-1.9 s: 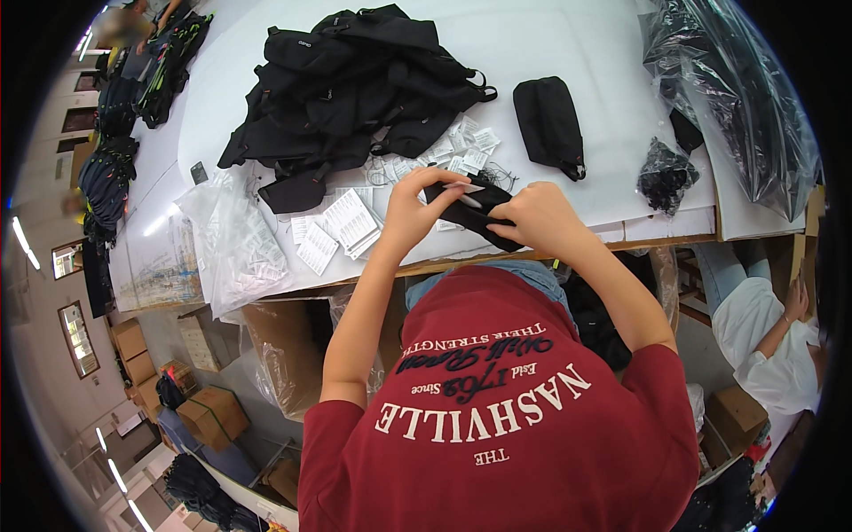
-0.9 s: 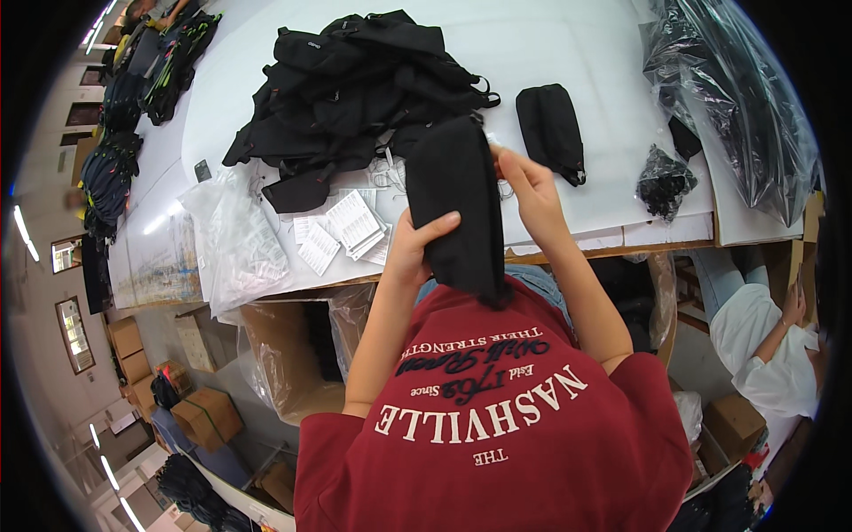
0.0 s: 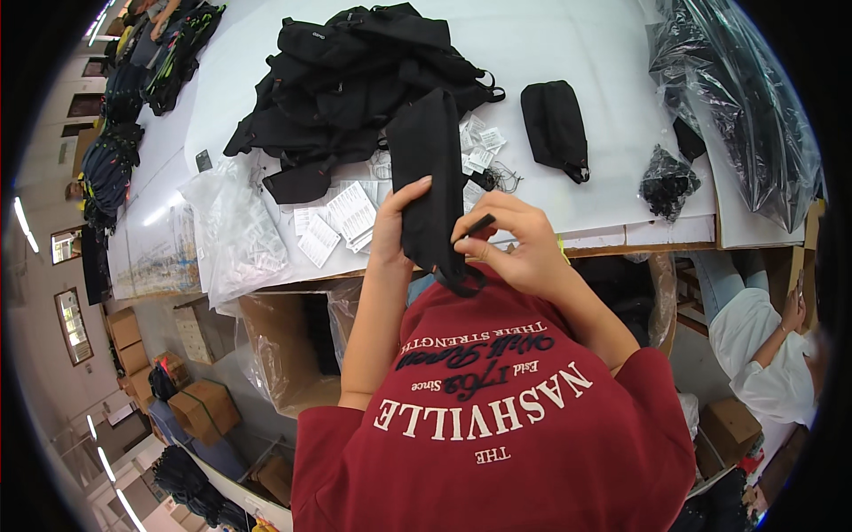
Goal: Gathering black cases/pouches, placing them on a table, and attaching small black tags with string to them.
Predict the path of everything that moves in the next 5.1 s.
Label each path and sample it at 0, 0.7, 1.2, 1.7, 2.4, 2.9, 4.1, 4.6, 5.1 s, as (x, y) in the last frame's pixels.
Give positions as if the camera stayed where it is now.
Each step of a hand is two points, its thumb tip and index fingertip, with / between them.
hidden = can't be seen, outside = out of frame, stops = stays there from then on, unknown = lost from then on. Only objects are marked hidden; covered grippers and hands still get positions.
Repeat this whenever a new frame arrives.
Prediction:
black zippered pouch: (429, 184) (458, 182) (474, 223) (581, 117) stops
black and white card tag: hidden hidden hidden (356, 209) (356, 210) (383, 202) (422, 219) (439, 261) (448, 199)
thin black tag string: hidden hidden hidden hidden (494, 155) (477, 152) (451, 181) (448, 222) (456, 191)
left hand: (423, 180)/(440, 174) (415, 194)/(387, 173) (422, 229)/(419, 213) (376, 229)/(341, 213) (356, 214)/(328, 218) (381, 202)/(367, 175) (432, 216)/(426, 206) (427, 227)/(440, 231) (441, 175)/(440, 177)
right hand: (460, 247)/(466, 237) (493, 214)/(476, 169) (535, 216)/(522, 193) (586, 160)/(582, 143) (494, 155)/(503, 156) (480, 157)/(483, 158) (460, 194)/(463, 189) (457, 226)/(460, 220) (463, 199)/(466, 207)

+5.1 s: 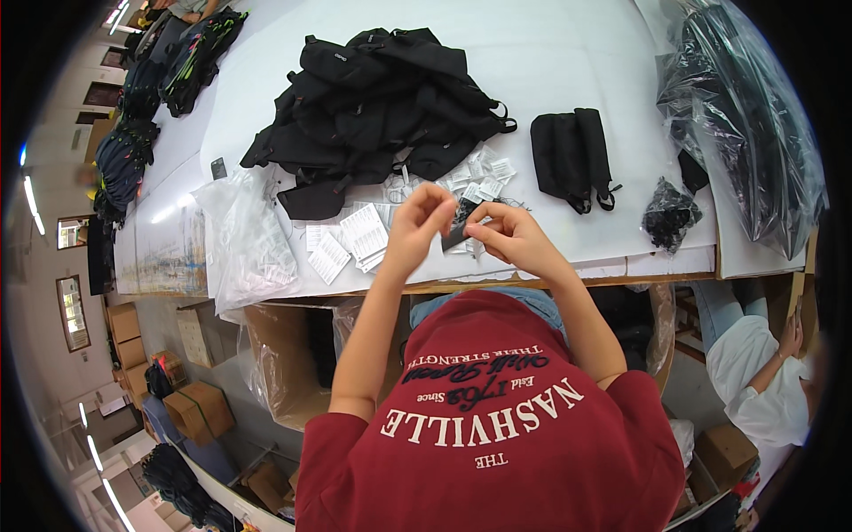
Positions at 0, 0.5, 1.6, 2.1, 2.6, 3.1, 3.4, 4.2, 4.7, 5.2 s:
black zippered pouch: hidden (423, 123) (456, 210) (469, 203) (463, 215) (467, 221) (479, 232) (458, 243) (456, 248) (460, 238)
black and white card tag: (457, 230) (490, 239) (470, 251) (486, 251) hidden hidden hidden hidden hidden (523, 256)
thin black tag string: (465, 222) (495, 231) (480, 233) (489, 227) (480, 256) hidden hidden hidden hidden hidden
left hand: (451, 206)/(450, 208) (420, 142)/(409, 138) (431, 221)/(435, 221) (481, 229)/(482, 229) (480, 258)/(476, 254) (528, 299)/(524, 292) (478, 252)/(474, 237) (456, 268)/(458, 254) (451, 269)/(453, 255) (445, 263)/(436, 255)
right hand: (470, 231)/(473, 238) (497, 242)/(497, 242) (486, 230)/(490, 225) (497, 226)/(493, 215) (487, 260)/(488, 244) (487, 245)/(492, 230) (505, 241)/(507, 232) (490, 265)/(492, 257) (492, 268)/(491, 261) (528, 246)/(510, 231)

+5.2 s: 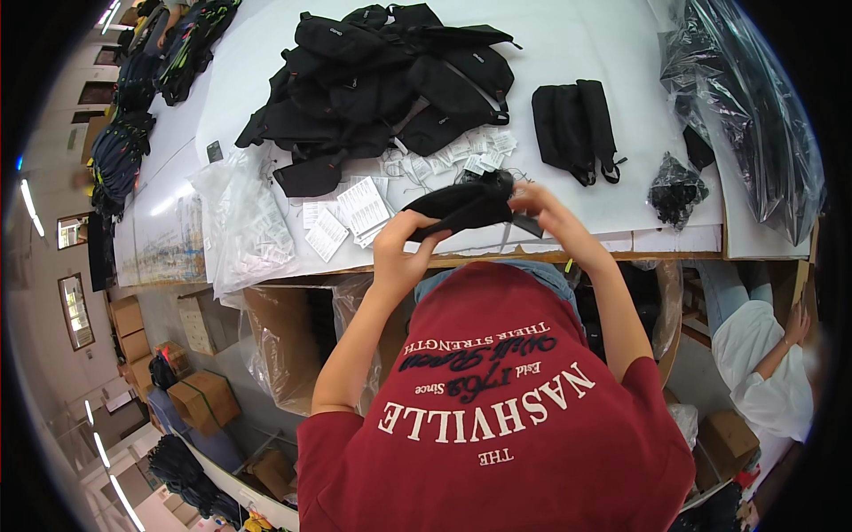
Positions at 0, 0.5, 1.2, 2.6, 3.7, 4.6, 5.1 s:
black zippered pouch: (461, 206) (451, 223) (485, 253) (510, 227) (464, 195) (426, 193) (419, 194)
black and white card tag: (527, 225) (554, 198) (539, 174) hidden hidden hidden hidden
left hand: (445, 233)/(436, 225) (436, 237)/(425, 237) (470, 272)/(464, 261) (462, 163)/(464, 154) (440, 200)/(440, 176) (419, 199)/(406, 176) (397, 196)/(409, 175)
right hand: (533, 214)/(513, 199) (546, 219)/(543, 193) (543, 160)/(543, 187) (533, 245)/(539, 237) (498, 222)/(496, 202) (510, 219)/(504, 194) (489, 232)/(492, 212)

